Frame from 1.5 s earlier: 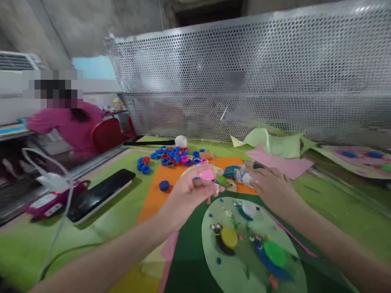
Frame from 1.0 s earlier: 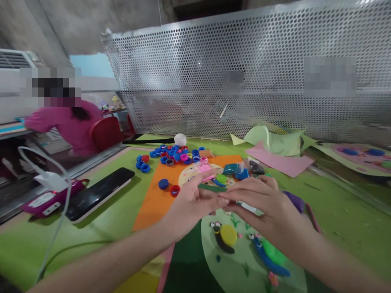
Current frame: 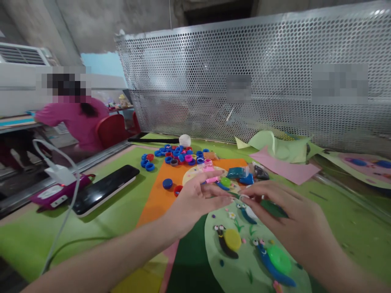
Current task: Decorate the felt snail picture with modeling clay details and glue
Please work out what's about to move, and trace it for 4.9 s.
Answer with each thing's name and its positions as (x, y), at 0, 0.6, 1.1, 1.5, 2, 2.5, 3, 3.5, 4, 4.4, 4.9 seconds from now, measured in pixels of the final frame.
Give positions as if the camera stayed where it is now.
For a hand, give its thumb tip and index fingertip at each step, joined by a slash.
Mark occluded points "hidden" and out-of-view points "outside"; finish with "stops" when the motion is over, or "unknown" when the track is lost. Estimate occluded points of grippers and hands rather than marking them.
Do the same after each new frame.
left hand: (234, 198)/(224, 173) (238, 201)/(227, 184) (236, 196)/(227, 179) (232, 192)/(228, 180) (231, 196)/(227, 179) (232, 204)/(230, 208) (227, 208)/(226, 211) (220, 204)/(230, 204) (230, 252)/(262, 247) (225, 264)/(255, 228) (229, 250)/(247, 219)
right hand: (249, 197)/(246, 197) (247, 207)/(239, 206) (250, 188)/(245, 192) (245, 197)/(242, 195) (244, 197)/(245, 202) (255, 200)/(252, 203) (272, 218)/(272, 226) (276, 218)/(267, 219) (279, 236)/(262, 230) (278, 256)/(254, 227) (269, 255)/(249, 243)

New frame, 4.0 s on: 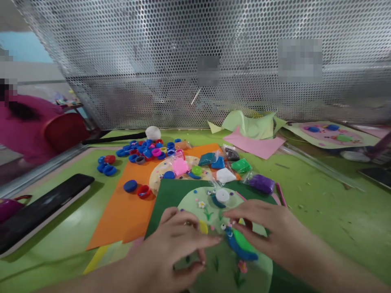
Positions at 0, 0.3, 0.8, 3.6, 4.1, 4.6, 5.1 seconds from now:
left hand: (194, 250)/(221, 239) (190, 263)/(212, 222) (188, 251)/(199, 217) unknown
right hand: (240, 220)/(223, 219) (241, 240)/(215, 218) (229, 244)/(210, 237) (237, 197)/(240, 200) (240, 198)/(231, 193) (246, 204)/(224, 191) (242, 202)/(226, 190)

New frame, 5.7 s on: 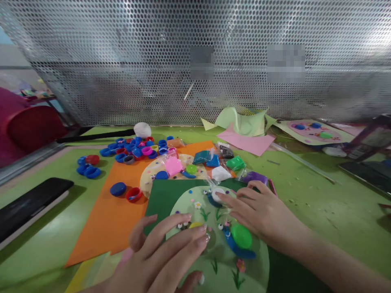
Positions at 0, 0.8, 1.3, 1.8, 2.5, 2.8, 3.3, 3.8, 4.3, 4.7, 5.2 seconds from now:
left hand: (195, 257)/(201, 240) (195, 251)/(203, 230) unknown
right hand: (236, 207)/(219, 194) (228, 230)/(211, 218) unknown

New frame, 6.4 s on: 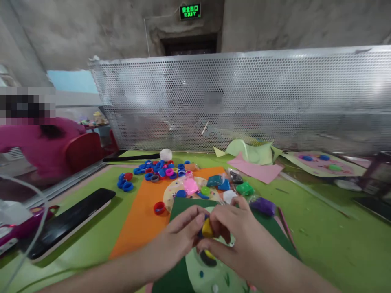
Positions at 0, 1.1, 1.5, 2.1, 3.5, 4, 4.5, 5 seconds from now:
blue bottle cap with yellow clay: (203, 226) (194, 207) (188, 199) (152, 187) (152, 201) stops
left hand: (206, 211)/(209, 223) (196, 205)/(196, 208) (189, 197)/(196, 192) (155, 187)/(159, 183) (213, 228)/(221, 207) (211, 233)/(221, 214) (211, 233)/(225, 217) (207, 216)/(216, 215)
right hand: (206, 239)/(224, 239) (201, 239)/(215, 267) (219, 207)/(230, 231) (216, 217)/(241, 239) (218, 231)/(212, 240) (224, 229)/(219, 245) (230, 214)/(227, 218) (239, 206)/(250, 228)

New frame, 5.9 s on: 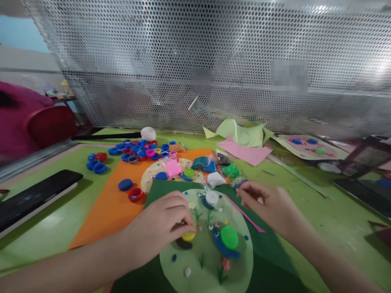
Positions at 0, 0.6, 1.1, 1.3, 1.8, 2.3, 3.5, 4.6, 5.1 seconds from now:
left hand: (199, 227)/(191, 231) (209, 236)/(210, 239) unknown
right hand: (239, 191)/(240, 200) (238, 197)/(239, 205) (238, 199)/(241, 209) (238, 199)/(241, 209) (239, 199)/(242, 208) (240, 198)/(242, 208) (245, 192)/(239, 198) unknown

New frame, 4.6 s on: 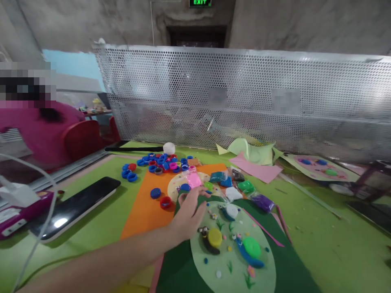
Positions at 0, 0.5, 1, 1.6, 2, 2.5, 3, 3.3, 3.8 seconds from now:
small plastic bag of white clay: (233, 194) (233, 194) (229, 192) (230, 182) (211, 197) (210, 201) (211, 203) (211, 195) (228, 184)
left hand: (202, 202)/(208, 195) (195, 176)/(194, 172) (192, 181)/(191, 178) (182, 192)/(182, 191) (196, 199)/(201, 198) (201, 202)/(189, 167) (200, 202)/(181, 162) (199, 190)/(190, 173) (201, 191)/(194, 177)

